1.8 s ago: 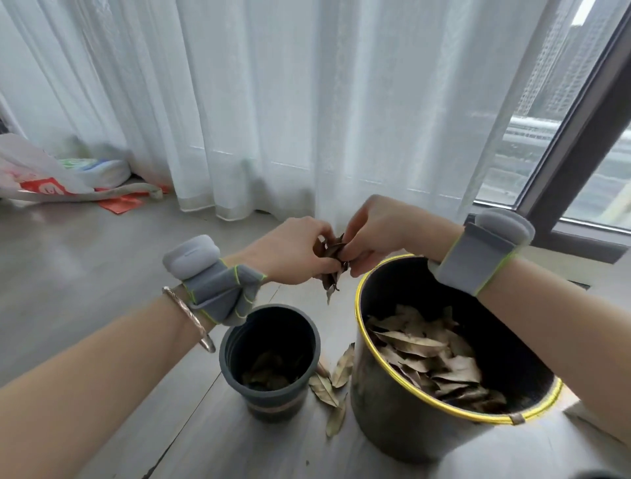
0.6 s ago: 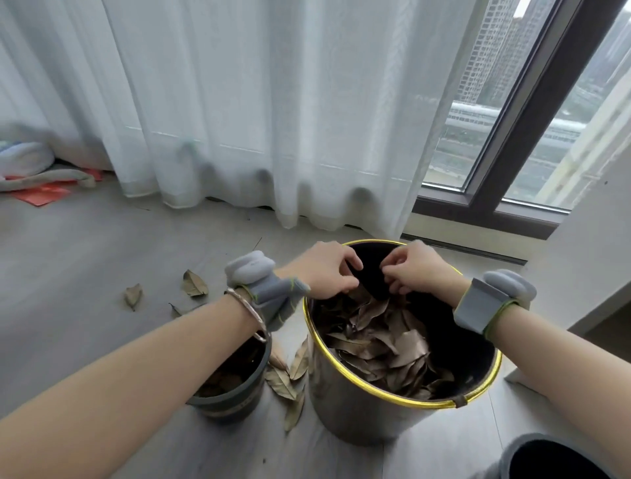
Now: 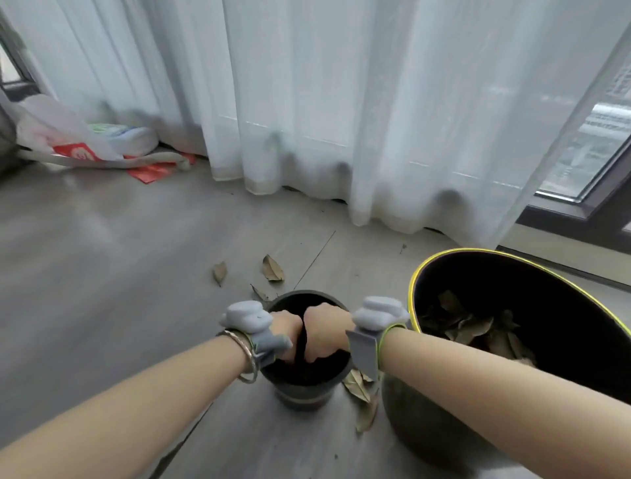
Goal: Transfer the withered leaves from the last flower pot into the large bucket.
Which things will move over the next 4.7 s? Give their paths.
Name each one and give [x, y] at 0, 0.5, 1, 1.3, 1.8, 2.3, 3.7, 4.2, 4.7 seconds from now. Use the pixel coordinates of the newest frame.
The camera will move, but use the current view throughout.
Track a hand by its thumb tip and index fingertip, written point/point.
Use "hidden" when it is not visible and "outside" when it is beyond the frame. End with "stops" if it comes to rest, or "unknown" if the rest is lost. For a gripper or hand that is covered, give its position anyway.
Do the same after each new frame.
handful of withered leaves: hidden hidden hidden [311, 327] [370, 262] [518, 321] hidden hidden hidden
right hand: [306, 350]/[310, 345] [312, 350]/[313, 347] [315, 340]/[313, 339] [312, 319]/[314, 322] [373, 260]/[376, 261] [519, 320]/[519, 315] [312, 359]/[317, 348] [312, 365]/[313, 360] [315, 351]/[312, 351]

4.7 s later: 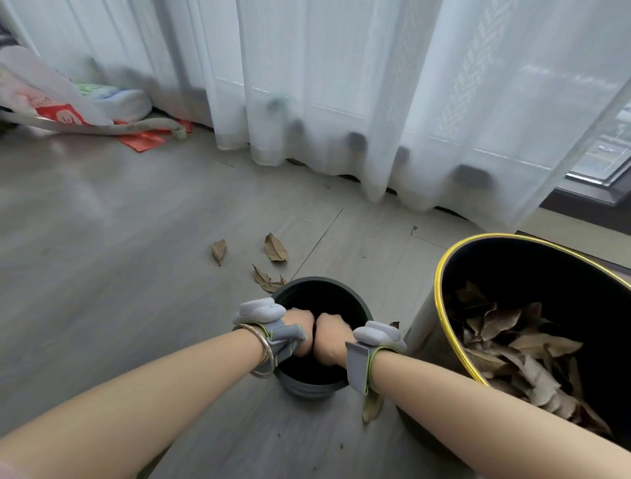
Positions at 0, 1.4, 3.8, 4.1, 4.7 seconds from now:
handful of withered leaves: hidden hidden hidden [314, 330] [423, 266]
left hand: [300, 335]/[297, 332] [545, 380]/[537, 354] [305, 340]/[307, 340] [311, 339]/[308, 329] [431, 271]/[426, 261]
right hand: [323, 339]/[320, 338] [558, 376]/[551, 373] [322, 334]/[322, 328] [327, 317]/[325, 320] [436, 261]/[426, 246]

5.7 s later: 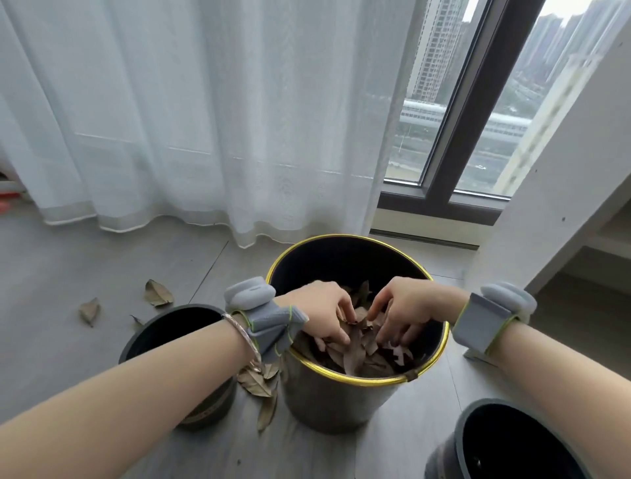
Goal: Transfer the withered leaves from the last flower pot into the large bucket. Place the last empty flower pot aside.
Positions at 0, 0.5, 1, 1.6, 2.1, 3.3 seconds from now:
small dark plastic flower pot: [181, 363] [181, 363] [182, 362] [172, 346] [175, 345] [171, 338]
left hand: [353, 339]/[358, 318] [288, 274]/[300, 261] [139, 329]/[132, 350] [127, 330]/[119, 342] [136, 325]/[127, 339] [132, 322]/[126, 335]
right hand: [377, 344]/[364, 323] [294, 256]/[288, 254] [185, 316]/[178, 310] [202, 383]/[194, 380] [174, 356]/[178, 331] [188, 329]/[192, 328]

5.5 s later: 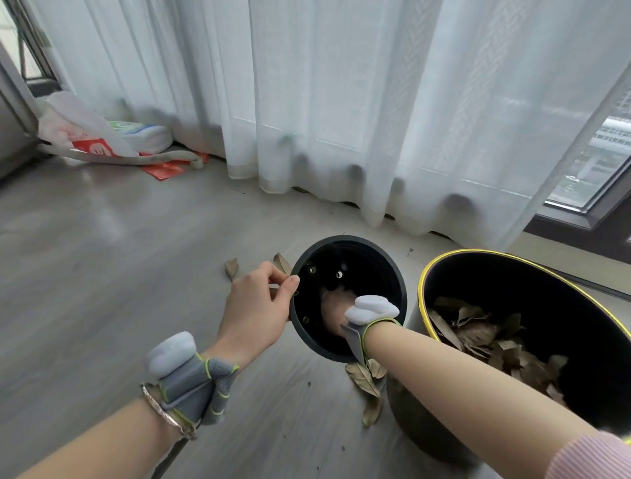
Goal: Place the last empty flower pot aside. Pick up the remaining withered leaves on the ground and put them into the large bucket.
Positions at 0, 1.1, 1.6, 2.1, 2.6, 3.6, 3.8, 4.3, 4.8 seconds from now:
small dark plastic flower pot: [347, 297] [333, 297] [337, 307] [334, 314] [355, 379] outside outside stops
handful of withered leaves: hidden [330, 300] [482, 290] hidden hidden hidden hidden hidden hidden
bunch of long dry leaves: [365, 385] [365, 385] [365, 385] [365, 385] [365, 385] [365, 385] [365, 385] [365, 385] [351, 358]
left hand: [295, 274]/[289, 289] [286, 279]/[284, 290] [293, 286]/[291, 297] [291, 284]/[288, 298] [310, 315]/[303, 338] outside outside [346, 422]/[345, 379] [350, 378]/[371, 342]
right hand: [326, 306]/[327, 300] [328, 304]/[321, 293] [460, 297]/[455, 285] [466, 280]/[460, 274] [431, 335]/[418, 322] outside outside [388, 428]/[372, 407] [355, 393]/[373, 358]

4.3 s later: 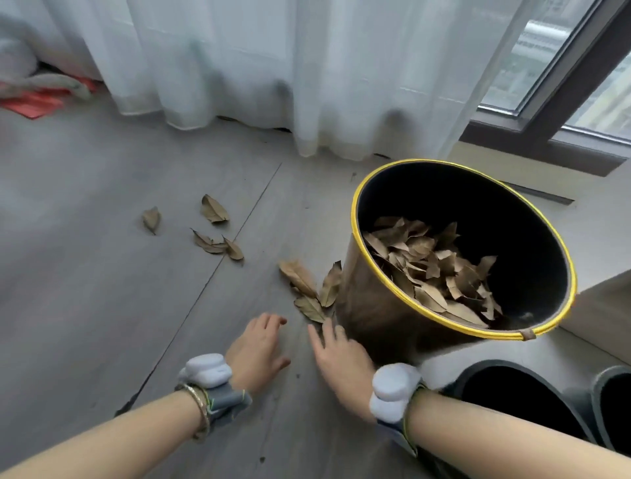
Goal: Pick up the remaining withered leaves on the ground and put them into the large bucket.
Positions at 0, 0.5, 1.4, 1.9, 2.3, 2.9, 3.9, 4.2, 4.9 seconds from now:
bunch of long dry leaves: [304, 293] [296, 297] [293, 328] [253, 328] [201, 302] [399, 201] hidden hidden hidden
small bunch of dry leaves: [330, 284] [330, 284] [311, 295] [304, 301] [270, 267] [423, 211] hidden hidden hidden
small brown dry leaf: [152, 219] [152, 219] [152, 219] [152, 219] [152, 219] [152, 219] [152, 219] [152, 219] [177, 207]
left hand: [294, 351]/[289, 313] [297, 310]/[315, 272] [295, 333]/[294, 312] [253, 338]/[257, 331] [236, 277]/[236, 271] [412, 201]/[395, 209] [132, 217]/[131, 206] [163, 232]/[147, 220] [187, 213]/[177, 212]
right hand: [333, 349]/[319, 332] [303, 322]/[318, 286] [311, 324]/[296, 304] [305, 332]/[295, 331] [277, 277]/[265, 265] [439, 212]/[425, 200] [202, 208]/[202, 163] [208, 231]/[236, 220] [214, 240]/[215, 235]

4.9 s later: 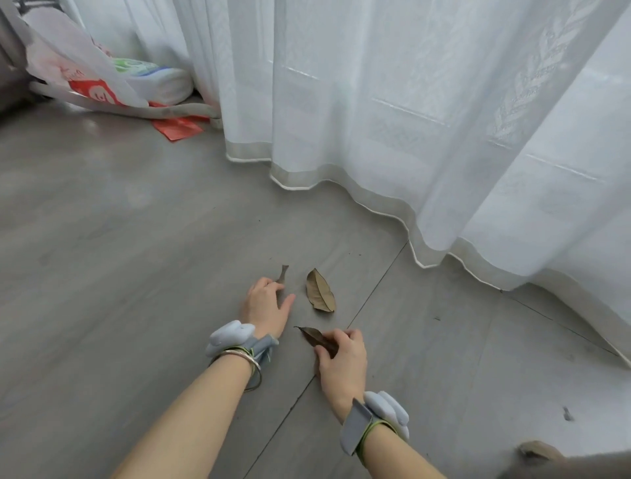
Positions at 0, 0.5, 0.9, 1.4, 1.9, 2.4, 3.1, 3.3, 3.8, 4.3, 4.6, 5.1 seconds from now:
large black bucket with gold rim: [587, 468] [587, 468] [587, 468] [587, 468] [587, 468] outside [490, 412] [493, 404] stops
small brown dry leaf: [282, 277] [320, 276] [334, 306] [475, 292] hidden hidden hidden hidden hidden hidden hidden hidden
broad tan dry leaf: [319, 290] [330, 302] [337, 333] [468, 326] outside hidden hidden hidden hidden hidden hidden hidden
bunch of narrow curled dry leaves: [318, 339] [343, 346] [390, 339] [573, 280] outside hidden hidden hidden hidden hidden hidden hidden
single brown dry leaf: [540, 450] [540, 450] [540, 450] [540, 450] [540, 450] [540, 450] [540, 450] [540, 450] [540, 450] [541, 445] outside outside
left hand: [293, 292]/[281, 285] [332, 294]/[314, 282] [339, 319]/[321, 297] [474, 301]/[484, 305] outside outside [364, 286]/[378, 264] [397, 252]/[364, 212] outside [572, 474]/[557, 440] outside outside
right hand: [317, 341]/[319, 332] [343, 349]/[338, 341] [399, 335]/[396, 328] [551, 296]/[564, 284] outside outside outside/[591, 308] outside [615, 439]/[603, 414] [584, 470]/[567, 441] outside/[618, 448] outside

